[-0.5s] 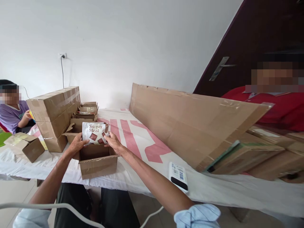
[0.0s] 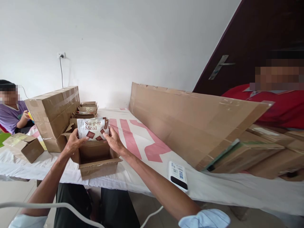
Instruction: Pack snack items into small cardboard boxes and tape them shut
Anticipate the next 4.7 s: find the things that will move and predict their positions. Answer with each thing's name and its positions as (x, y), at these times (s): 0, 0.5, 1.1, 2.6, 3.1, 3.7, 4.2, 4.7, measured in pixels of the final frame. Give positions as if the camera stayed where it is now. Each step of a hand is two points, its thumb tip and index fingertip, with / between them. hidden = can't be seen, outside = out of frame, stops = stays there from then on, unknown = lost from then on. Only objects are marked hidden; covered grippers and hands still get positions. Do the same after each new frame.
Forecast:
white Super Meal snack packet: (93, 129) (58, 121) (65, 137) (81, 144) (80, 143) (82, 142) (84, 135) (86, 129)
small open cardboard box: (72, 129) (72, 129) (72, 129) (72, 129) (72, 129) (72, 129) (91, 116) (91, 114)
green utility knife: hidden (133, 162) (133, 162) (128, 157) (128, 158) (129, 159) (129, 158) (127, 156)
left hand: (90, 138)/(85, 131) (59, 132)/(51, 125) (63, 145)/(56, 139) (76, 147)/(74, 148) (75, 141)/(72, 144) (85, 147)/(82, 140) (86, 140)/(84, 133) (89, 134)/(86, 128)
right hand: (102, 134)/(102, 128) (116, 150)/(110, 142) (123, 142)/(122, 145) (128, 160)/(125, 157) (128, 160)/(126, 157) (128, 159)/(126, 156) (130, 160)/(127, 156) (132, 163)/(127, 157)

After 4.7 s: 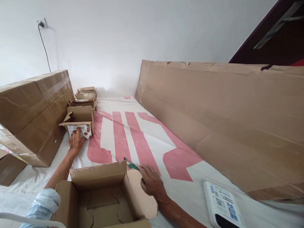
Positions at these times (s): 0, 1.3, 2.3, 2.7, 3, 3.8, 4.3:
white Super Meal snack packet: (79, 131) (79, 126) (73, 137) (73, 137) hidden hidden hidden
small open cardboard box: (105, 199) (105, 199) (98, 193) (80, 155) (74, 132) stops
green utility knife: (135, 168) (139, 173) (136, 170) (132, 168) stops
left hand: (83, 137)/(80, 130) (81, 132)/(80, 125) outside/(105, 213) (76, 175)/(82, 167) (71, 143)/(75, 137) (73, 142)/(74, 134) (70, 140)/(72, 133)
right hand: (143, 177)/(135, 167) (139, 173)/(134, 167) (135, 170)/(132, 167) stops

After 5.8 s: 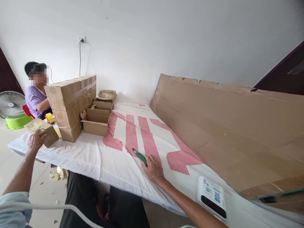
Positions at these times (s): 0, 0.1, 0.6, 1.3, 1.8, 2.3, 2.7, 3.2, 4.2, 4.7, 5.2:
small cardboard box with yellowish tape: (43, 132) (43, 132) (58, 142) (76, 150) (96, 154) (99, 155) (103, 154) (107, 155) stops
green utility knife: (141, 157) (141, 157) (141, 157) (141, 156) (141, 156) (139, 155) (126, 149) (132, 144) (106, 148) (102, 148) (100, 146)
left hand: (46, 134)/(41, 132) (46, 134)/(42, 133) (62, 146)/(56, 143) (64, 145)/(58, 141) (78, 149)/(78, 150) (83, 151)/(81, 151) (87, 149)/(87, 147) (92, 150)/(92, 146) (91, 156)/(92, 150) stops
right hand: (143, 160)/(142, 158) (143, 160)/(142, 159) (143, 160)/(142, 159) (143, 159)/(142, 158) (143, 159)/(142, 159) (142, 159)/(141, 158) (127, 153)/(124, 151) (134, 149)/(129, 150) (109, 149)/(107, 151) (105, 148)/(106, 151) (103, 144)/(108, 148)

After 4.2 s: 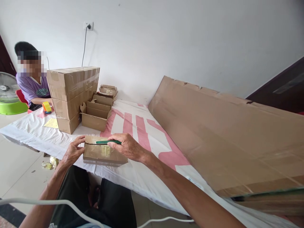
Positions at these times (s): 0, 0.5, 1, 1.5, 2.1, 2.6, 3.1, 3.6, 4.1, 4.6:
small cardboard box with yellowish tape: (105, 152) (104, 152) (104, 151) (104, 148) (107, 146) stops
green utility knife: (107, 142) (101, 142) (103, 139) (148, 132) (139, 154) (159, 166) stops
left hand: (89, 148)/(90, 143) (89, 149)/(91, 143) (89, 146)/(89, 141) (89, 144)/(90, 139) (90, 152)/(89, 130) (90, 153)/(91, 130) (96, 144)/(91, 131) (88, 142)/(85, 132) (93, 157)/(87, 136) (94, 157)/(90, 134)
right hand: (108, 143)/(106, 145) (105, 142)/(104, 145) (102, 138)/(106, 143) (143, 134)/(140, 136) (134, 154)/(132, 149) (115, 148)/(118, 135) (131, 144)/(128, 140) (127, 145)/(121, 148) (113, 152)/(113, 151) (114, 148)/(114, 152)

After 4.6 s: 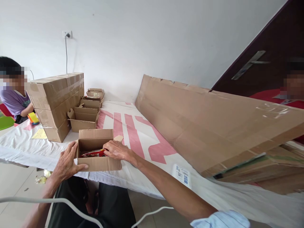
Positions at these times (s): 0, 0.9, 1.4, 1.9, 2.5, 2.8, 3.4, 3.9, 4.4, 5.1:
small cardboard box with yellowish tape: (97, 151) (98, 155) (98, 155) (98, 155) (98, 155) (98, 155) (98, 155) (98, 155) (98, 155) (111, 154)
red snack packet: (94, 153) (99, 134) (100, 131) (93, 120) (97, 119) (99, 121) (97, 124) (97, 126) (100, 118) (122, 109)
left hand: (86, 164)/(80, 141) (87, 144)/(82, 130) (92, 135)/(89, 132) (88, 126)/(86, 125) (89, 124)/(89, 126) (96, 133)/(94, 130) (95, 133)/(94, 131) (95, 135)/(93, 133) (95, 128)/(94, 126) (108, 179)/(113, 160)
right hand: (105, 151)/(105, 155) (108, 129)/(109, 133) (108, 129)/(112, 130) unknown

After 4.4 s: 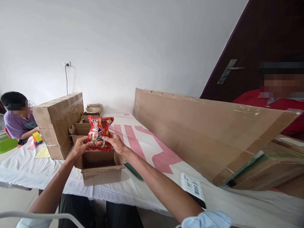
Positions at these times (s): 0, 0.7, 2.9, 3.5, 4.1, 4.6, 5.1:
small cardboard box with yellowish tape: (101, 168) (114, 168) (113, 167) (113, 167) (113, 167) (113, 166) (101, 159)
green utility knife: (133, 171) (133, 171) hidden hidden hidden hidden (130, 164)
red snack packet: (100, 133) (118, 124) (87, 146) (84, 141) (85, 141) (88, 141) (88, 141)
left hand: (96, 143)/(95, 141) (114, 196)/(117, 175) (81, 145)/(83, 142) (85, 145)/(88, 144) (87, 147)/(88, 142) (111, 184)/(111, 168) (85, 162)/(89, 163)
right hand: (102, 137)/(101, 134) (119, 130)/(119, 126) unknown

